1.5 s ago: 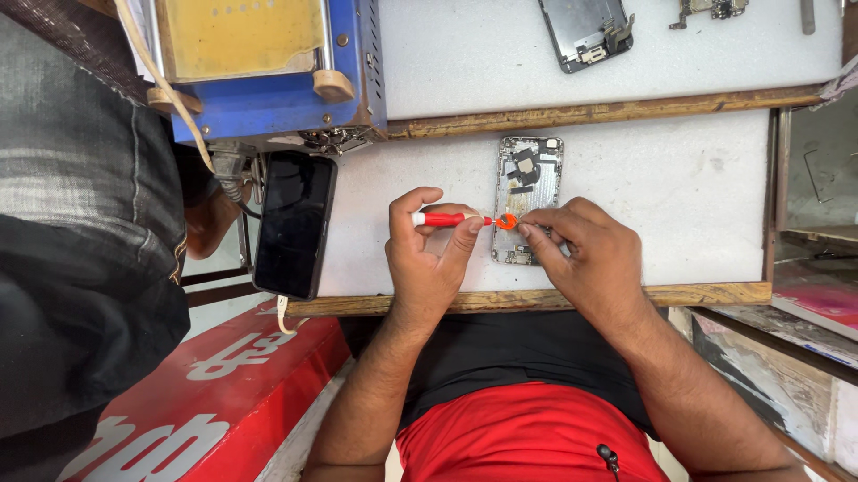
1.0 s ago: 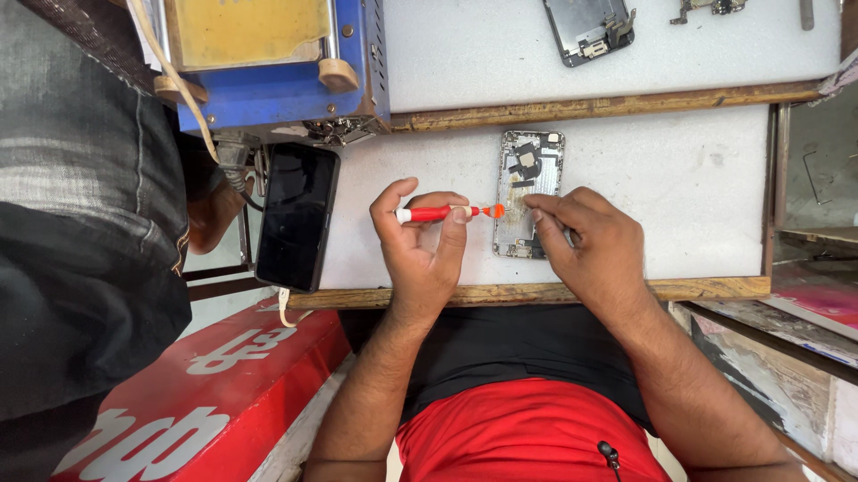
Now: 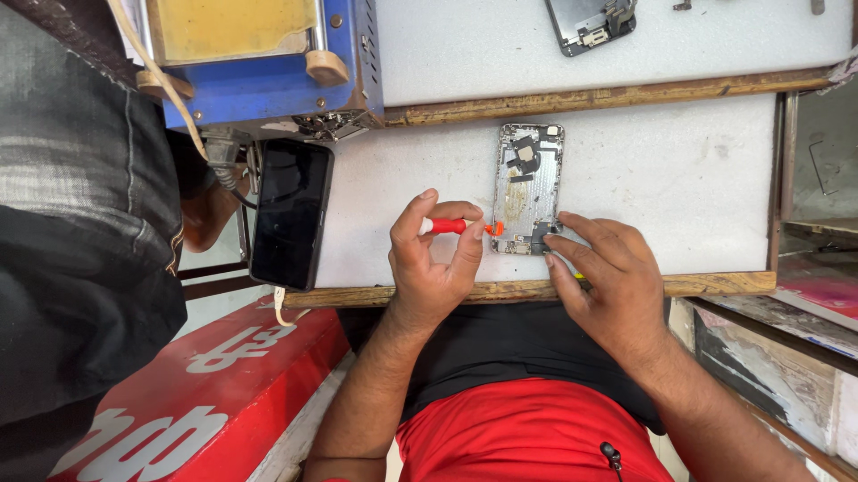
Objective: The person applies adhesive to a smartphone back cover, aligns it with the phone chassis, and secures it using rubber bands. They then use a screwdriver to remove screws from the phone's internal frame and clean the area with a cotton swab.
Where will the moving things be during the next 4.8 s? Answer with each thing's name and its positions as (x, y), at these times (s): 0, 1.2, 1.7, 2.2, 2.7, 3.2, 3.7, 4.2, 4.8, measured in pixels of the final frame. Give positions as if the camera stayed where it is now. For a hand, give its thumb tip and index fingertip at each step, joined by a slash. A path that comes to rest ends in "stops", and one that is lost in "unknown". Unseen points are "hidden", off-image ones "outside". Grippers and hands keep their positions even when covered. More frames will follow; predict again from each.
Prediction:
red screwdriver with white cap and orange collar: (459, 226) (503, 247) (541, 280) (522, 265) (542, 268) (541, 271) (539, 273) hidden hidden
left hand: (478, 226)/(435, 195) (521, 257)/(504, 222) (549, 287)/(573, 279) (549, 282)/(545, 273) (552, 282)/(555, 272) (548, 279)/(553, 269) (550, 279)/(556, 271) (548, 263)/(545, 250) (549, 266)/(555, 251)

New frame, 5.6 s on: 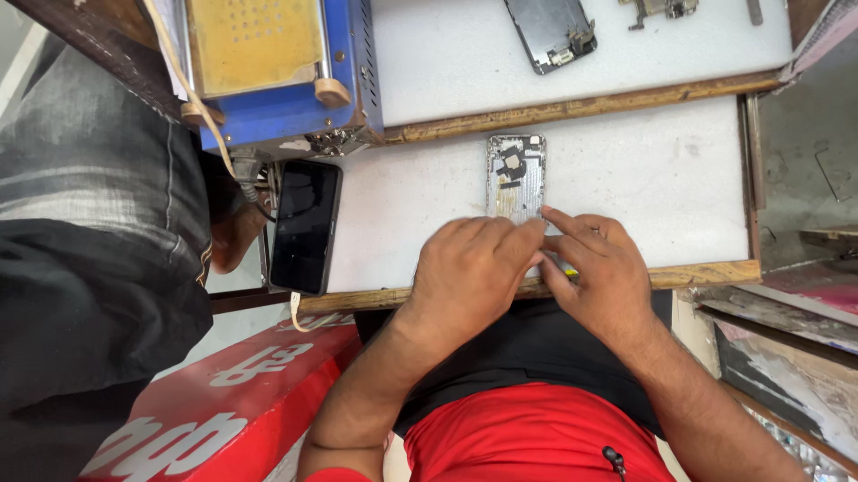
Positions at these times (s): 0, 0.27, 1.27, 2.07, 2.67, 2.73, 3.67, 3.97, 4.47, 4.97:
red screwdriver with white cap and orange collar: hidden (517, 246) (451, 221) (432, 231) (459, 242) (462, 246) (480, 255) (484, 258) (500, 253) (479, 256)
left hand: (532, 260)/(538, 235) (518, 253)/(515, 223) (463, 221)/(432, 196) (440, 227)/(394, 194) (475, 242)/(438, 210) (478, 246)/(443, 218) (501, 261)/(472, 234) (509, 263)/(480, 240) (509, 260)/(493, 243) (500, 259)/(479, 239)
right hand: (546, 260)/(547, 241) (544, 259)/(544, 240) (520, 227)/(519, 214) (549, 214)/(541, 202) (572, 196)/(565, 187) (577, 193)/(568, 184) (587, 191)/(567, 210) (568, 189)/(554, 196) (562, 191)/(552, 182) (548, 242)/(543, 232)

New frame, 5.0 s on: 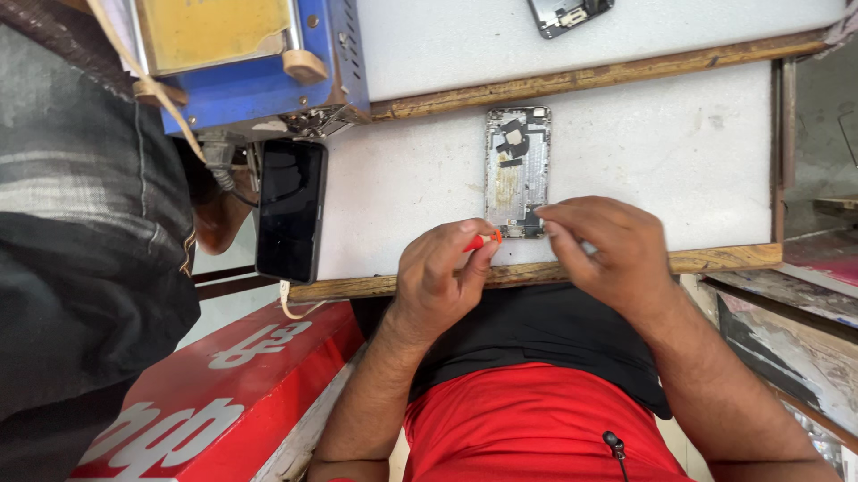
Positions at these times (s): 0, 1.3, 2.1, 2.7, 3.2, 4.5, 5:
red screwdriver with white cap and orange collar: (477, 241) hidden (493, 250) (506, 253) (503, 234) hidden hidden
left hand: (500, 243)/(477, 224) (510, 252)/(497, 247) (508, 257)/(518, 244) (508, 257)/(523, 245) (509, 256)/(515, 237) (512, 252)/(521, 235) (509, 248)/(513, 232)
right hand: (552, 223)/(546, 212) (542, 223)/(536, 210) (539, 219)/(534, 207) (534, 215)/(529, 204) stops

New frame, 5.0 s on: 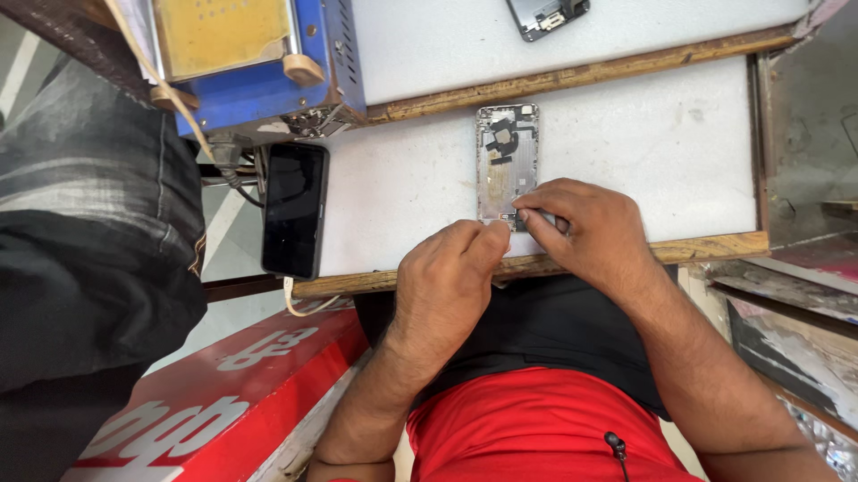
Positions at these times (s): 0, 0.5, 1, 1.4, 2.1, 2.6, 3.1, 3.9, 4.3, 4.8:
red screwdriver with white cap and orange collar: hidden hidden hidden hidden hidden hidden hidden (459, 201) (438, 202) (436, 209)
left hand: (501, 243)/(504, 227) (498, 243)/(505, 230) (508, 243)/(514, 235) (501, 240)/(497, 230) (503, 241)/(510, 220) (503, 241)/(503, 209) (510, 234)/(504, 204) (472, 200)/(439, 177) (451, 201)/(412, 179) (451, 212)/(394, 178)
right hand: (526, 215)/(520, 203) (527, 214)/(522, 202) (527, 213)/(521, 203) (528, 213)/(522, 203) (532, 215)/(528, 202) (532, 217)/(525, 204) (532, 216)/(526, 203) (526, 225)/(521, 205) (530, 208)/(524, 193) (570, 212)/(561, 198)

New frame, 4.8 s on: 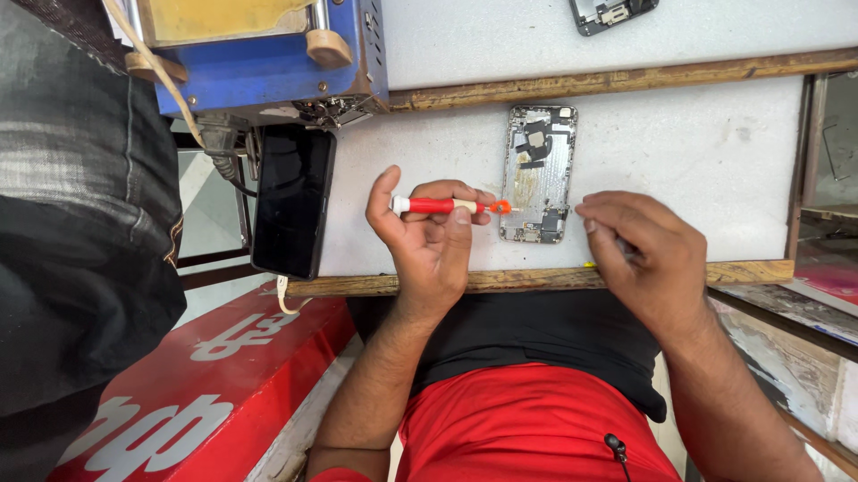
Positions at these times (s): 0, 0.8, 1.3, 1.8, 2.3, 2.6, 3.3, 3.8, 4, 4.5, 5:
red screwdriver with white cap and orange collar: (449, 206) (505, 245) (514, 258) (531, 262) (548, 266) (558, 268) (551, 252) (540, 253) (557, 268) (535, 251) (513, 234)
left hand: (465, 211)/(405, 169) (524, 249)/(505, 222) (539, 258)/(542, 249) (540, 270)/(554, 261) (549, 273)/(568, 258) (562, 279)/(576, 277) (565, 269)/(574, 260) (572, 265)/(567, 252) (564, 269)/(578, 257) (550, 262)/(571, 247) (555, 251)/(563, 224)
right hand: (589, 219)/(582, 203) (556, 237)/(557, 223) (555, 235)/(556, 221) (553, 231)/(553, 217) (552, 231)/(552, 215) (553, 228)/(555, 212) (560, 225)/(559, 206) stops

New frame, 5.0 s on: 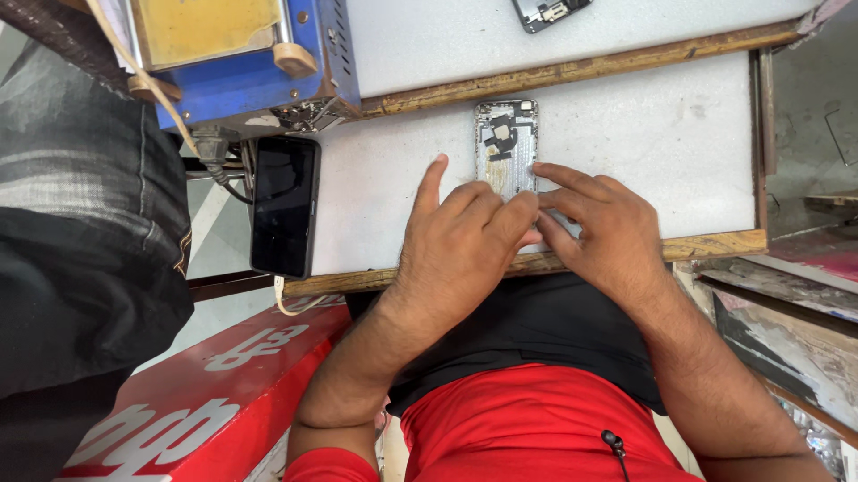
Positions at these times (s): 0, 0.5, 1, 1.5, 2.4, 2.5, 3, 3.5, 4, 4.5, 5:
red screwdriver with white cap and orange collar: (489, 225) (469, 211) (451, 195) (412, 198) (427, 209) (428, 211) (442, 220) (440, 188) (452, 200) (462, 249) (454, 266)
open silver phone chassis: (507, 165) (507, 165) (507, 165) (507, 165) (507, 165) (507, 165) (507, 165) (507, 165) (506, 170) (498, 182) (506, 195)
left hand: (531, 238)/(534, 212) (497, 214)/(465, 184) (468, 191)/(427, 165) (423, 192)/(373, 164) (438, 204)/(389, 171) (440, 207)/(391, 173) (448, 216)/(471, 201) (473, 198)/(477, 186) (493, 202)/(480, 181) (476, 215)/(475, 223) (481, 229)/(483, 244)
right hand: (542, 219)/(541, 202) (538, 218)/(535, 201) (515, 204)/(517, 190) (564, 209)/(547, 193) (636, 210)/(646, 213) (659, 194)/(670, 201) (551, 230)/(552, 209) (536, 249)/(529, 230) (547, 237)/(544, 202) (582, 218)/(580, 180) (618, 203)/(610, 173)

